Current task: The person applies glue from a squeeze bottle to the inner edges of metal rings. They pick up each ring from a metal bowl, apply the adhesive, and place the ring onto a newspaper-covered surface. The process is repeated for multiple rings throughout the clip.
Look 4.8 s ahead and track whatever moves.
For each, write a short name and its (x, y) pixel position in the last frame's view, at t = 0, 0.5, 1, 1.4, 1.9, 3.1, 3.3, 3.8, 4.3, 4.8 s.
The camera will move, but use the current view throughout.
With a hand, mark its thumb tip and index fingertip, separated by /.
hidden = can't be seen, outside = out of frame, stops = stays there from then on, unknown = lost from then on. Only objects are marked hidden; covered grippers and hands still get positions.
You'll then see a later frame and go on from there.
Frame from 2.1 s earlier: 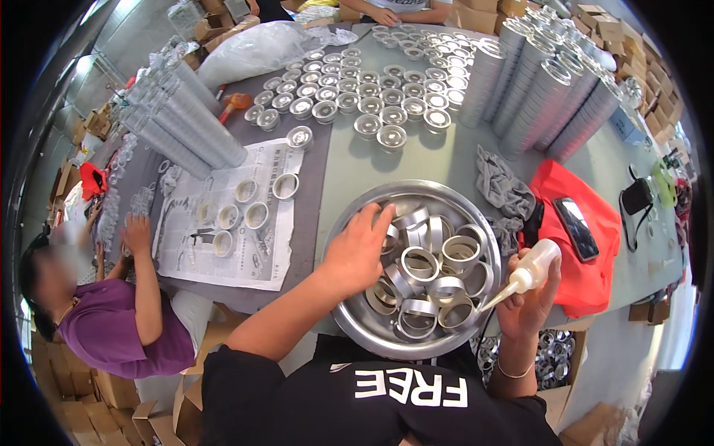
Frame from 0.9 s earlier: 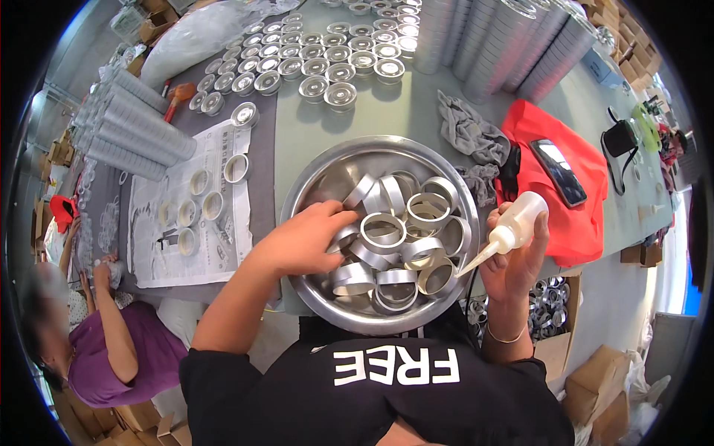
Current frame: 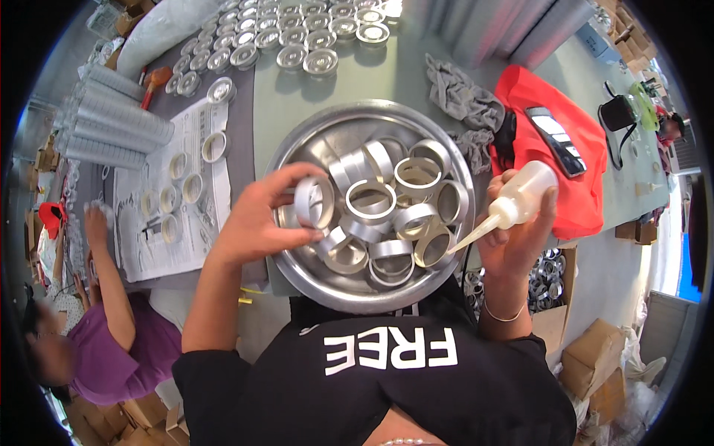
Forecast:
translucent glue squeeze bottle: (520, 197) (466, 323) (462, 316) (481, 275) (492, 193) (512, 197) (513, 199) (511, 201) (540, 195) (536, 74)
silver metal ring: (314, 203) (369, 266) (368, 264) (381, 278) (340, 266) (187, 224) stops
silver metal ring: hidden hidden hidden hidden hidden (351, 255) (352, 258) (380, 268) (277, 182) (316, 84)
left hand: (321, 237)/(323, 179) (318, 227)/(392, 266) (359, 268)/(384, 236) (391, 313)/(384, 236) (336, 273)/(324, 233) (356, 279)/(343, 229) (360, 281)/(345, 234) (383, 291)/(370, 240) (278, 194)/(272, 154) (320, 100)/(292, 50)
right hand: (560, 194)/(511, 174) (436, 369)/(487, 294) (432, 356)/(477, 283) (489, 336)/(490, 226) (527, 179)/(472, 176) (552, 189)/(494, 175) (553, 188)/(494, 174) (551, 191)/(495, 176) (586, 204)/(527, 158) (583, 80)/(514, 43)

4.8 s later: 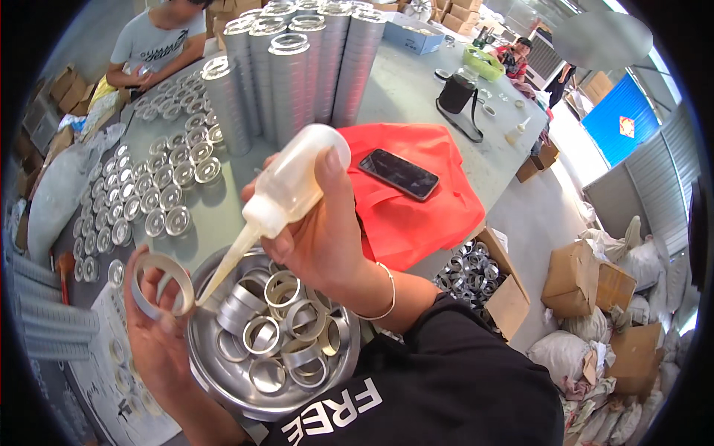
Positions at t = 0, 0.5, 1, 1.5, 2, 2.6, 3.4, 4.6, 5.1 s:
translucent glue squeeze bottle: (296, 182) (330, 350) (310, 385) (332, 346) (331, 234) (358, 235) (349, 251) (327, 376) (319, 277)
silver metal ring: (162, 287) (253, 354) (257, 361) (267, 369) (209, 381) (167, 409) stops
silver metal ring: (232, 343) (232, 343) (232, 343) (232, 343) (232, 343) (232, 343) (200, 410) (256, 400) (249, 407)
left hand: (168, 303)/(139, 254) (202, 352)/(265, 337) (218, 356)/(266, 333) (291, 386)/(243, 350) (236, 386)/(188, 363) (239, 356)/(209, 325) (218, 415)/(187, 396) (301, 405)/(253, 374) (286, 406)/(253, 385)
right hand: (341, 148)/(267, 165) (362, 399)/(316, 314) (316, 412)/(294, 363) (364, 396)/(312, 305) (347, 201)/(308, 235) (380, 205)/(327, 233) (380, 219)/(320, 245) (370, 421)/(309, 348) (330, 246)/(296, 281)

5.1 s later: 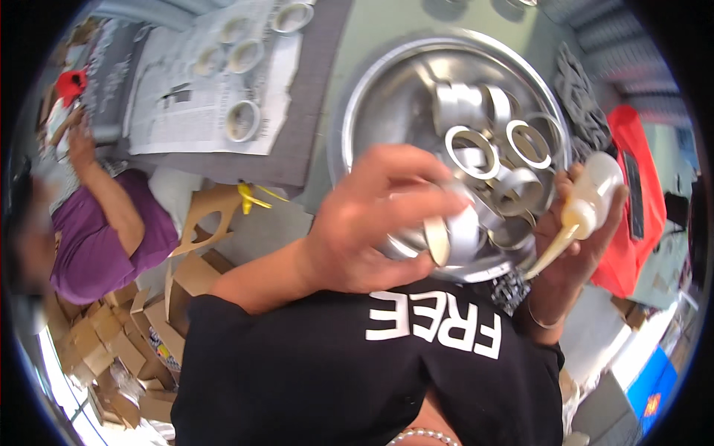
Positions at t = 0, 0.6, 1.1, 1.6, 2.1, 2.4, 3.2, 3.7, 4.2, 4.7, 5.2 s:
translucent glue squeeze bottle: (590, 195) (610, 209) (619, 238) (538, 315) (576, 278) (586, 225) (610, 208) (543, 319) (530, 313) (574, 256) (597, 202)
silver metal ring: (452, 232) (211, 76) (211, 76) (211, 76) (211, 76) hidden hidden hidden hidden hidden hidden
silver metal ring: (444, 106) (444, 106) (432, 142) (454, 222) (475, 242) (479, 245) (229, 59) stops
silver metal ring: (424, 193) (424, 193) (424, 193) (424, 193) hidden hidden (426, 196) (431, 206) (453, 219) (473, 242) (341, 130)
left hand: (430, 253)/(456, 202) (385, 137)/(378, 69) (437, 173)/(446, 100) (451, 199)/(466, 199) (448, 267)/(500, 207) (459, 252)/(497, 252) (414, 216)/(427, 170) (399, 146)/(449, 192) (454, 260)/(459, 171) (454, 260)/(485, 236) (363, 161)/(341, 88)
right hand: (621, 193)/(573, 170) (638, 218)/(601, 174) (644, 260)/(622, 199) (483, 347)/(578, 296) (561, 359)/(598, 240) (626, 236)/(575, 184) (640, 220)/(602, 172) (492, 364)/(589, 296) (479, 335)/(565, 288) (594, 290)/(588, 206) (626, 208)/(586, 172)

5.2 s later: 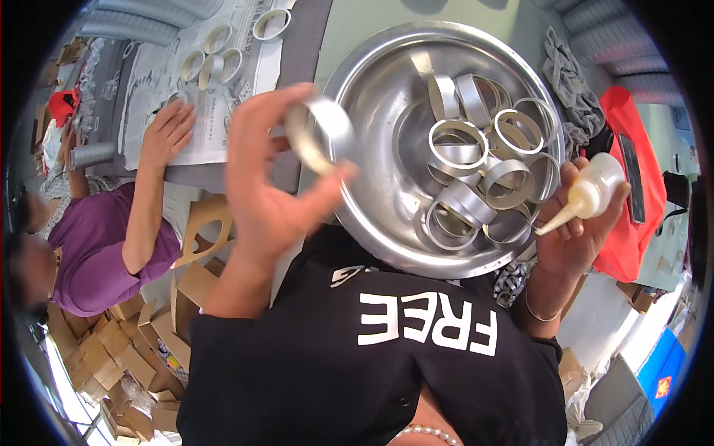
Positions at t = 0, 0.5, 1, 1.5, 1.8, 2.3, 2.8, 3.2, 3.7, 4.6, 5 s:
translucent glue squeeze bottle: (595, 187) (609, 196) (565, 305) (531, 306) (564, 286) (586, 181) (605, 199) (601, 204) (606, 225) (513, 332) (550, 280)
silver metal ring: (320, 136) (210, 112) (210, 112) (210, 112) (210, 112) (210, 112) (210, 112) (210, 112) (210, 112) hidden hidden
silver metal ring: (457, 146) (458, 144) (429, 178) (444, 203) (459, 222) (382, 177) (247, 109) stops
silver metal ring: hidden hidden (417, 116) (417, 116) (417, 116) (417, 116) (418, 117) (333, 113) (274, 151) (421, 245) (434, 243)
left hand: (346, 165)/(316, 94) (461, 170)/(433, 108) (415, 164)/(427, 149) (436, 218)/(445, 166) (441, 262)/(464, 171) (383, 206)/(378, 120) (402, 143)/(422, 82) (348, 151)/(324, 79) (289, 180)/(268, 129) (420, 298)/(428, 193) (418, 255)/(450, 237)
right hand: (625, 192)/(581, 157) (643, 209)/(602, 161) (513, 370)/(610, 274) (476, 341)/(570, 281) (554, 348)/(587, 234) (618, 185)/(570, 153) (639, 210)/(593, 163) (636, 218)/(591, 168) (644, 258)/(601, 180) (475, 348)/(540, 307) (528, 353)/(556, 215)

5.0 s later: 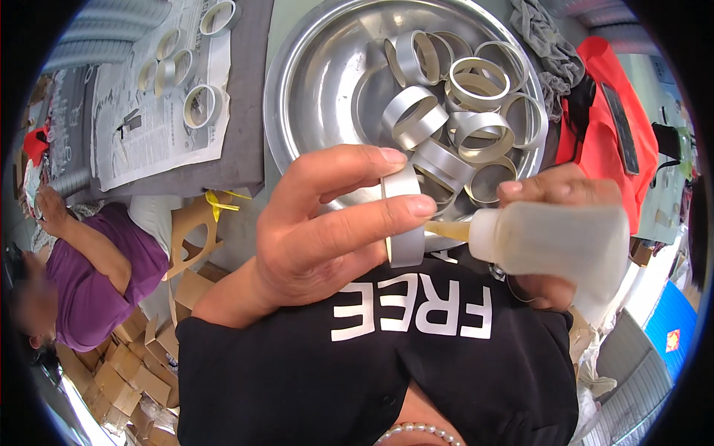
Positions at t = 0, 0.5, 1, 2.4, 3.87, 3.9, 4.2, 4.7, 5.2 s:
translucent glue squeeze bottle: (547, 243) (582, 148) (597, 169) (517, 321) (593, 157) (594, 159) (608, 201) (513, 317) (536, 309)
silver metal ring: (403, 214) (227, 140) (170, 87) stops
silver metal ring: (409, 111) (409, 111) (412, 109) (420, 216) (187, 120) stops
silver metal ring: hidden hidden hidden (388, 76) (388, 76) (383, 78) (383, 112) (403, 216) (416, 214)
left hand: (391, 230)/(420, 205) (247, 164)/(218, 119) (403, 134)/(393, 120) (384, 198)/(423, 189) (357, 104)/(341, 35) (374, 104)/(369, 36) (394, 150)/(369, 77) (372, 151)/(427, 209) (418, 275)/(417, 134)
right hand: (529, 332)/(545, 167) (626, 155)/(568, 115) (640, 181)/(583, 126) (475, 331)/(546, 302) (630, 165)/(585, 125) (632, 166)/(586, 126) (643, 245)/(610, 156) (475, 316)/(543, 300) (507, 322)/(565, 267)

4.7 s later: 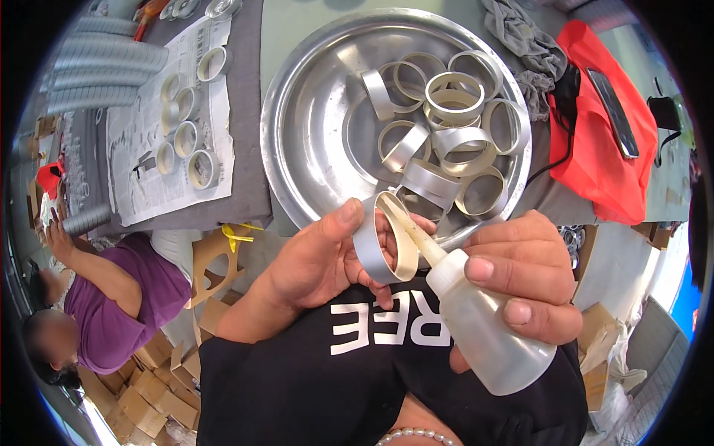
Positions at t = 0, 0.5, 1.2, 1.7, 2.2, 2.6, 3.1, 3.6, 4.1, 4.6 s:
translucent glue squeeze bottle: (490, 323) (509, 315) (555, 144) (578, 156) (584, 163) (570, 156) (534, 315) (482, 328) (526, 222) (550, 144)
silver metal ring: (386, 237) (389, 236) (248, 201) (200, 149) stops
silver metal ring: (406, 147) (406, 147) (406, 147) (406, 147) (361, 152) (239, 175) (340, 231) (356, 250) (378, 258) (215, 169)
left hand: (349, 184)/(420, 226) (403, 289)/(393, 160) (298, 229)/(224, 154) (357, 175)/(345, 118) (360, 190)/(348, 108) (257, 186)/(223, 158) (295, 233)/(350, 194) (376, 307)/(354, 194) (379, 261)/(380, 259) (231, 178)/(200, 155)
right hand: (456, 325)/(516, 306) (484, 329)/(533, 272) (592, 134)/(531, 118) (621, 157)/(560, 121) (627, 167)/(565, 125) (619, 158)/(553, 123) (501, 389)/(577, 272) (454, 315)/(500, 296) (561, 265)/(512, 156) (592, 139)/(530, 120)

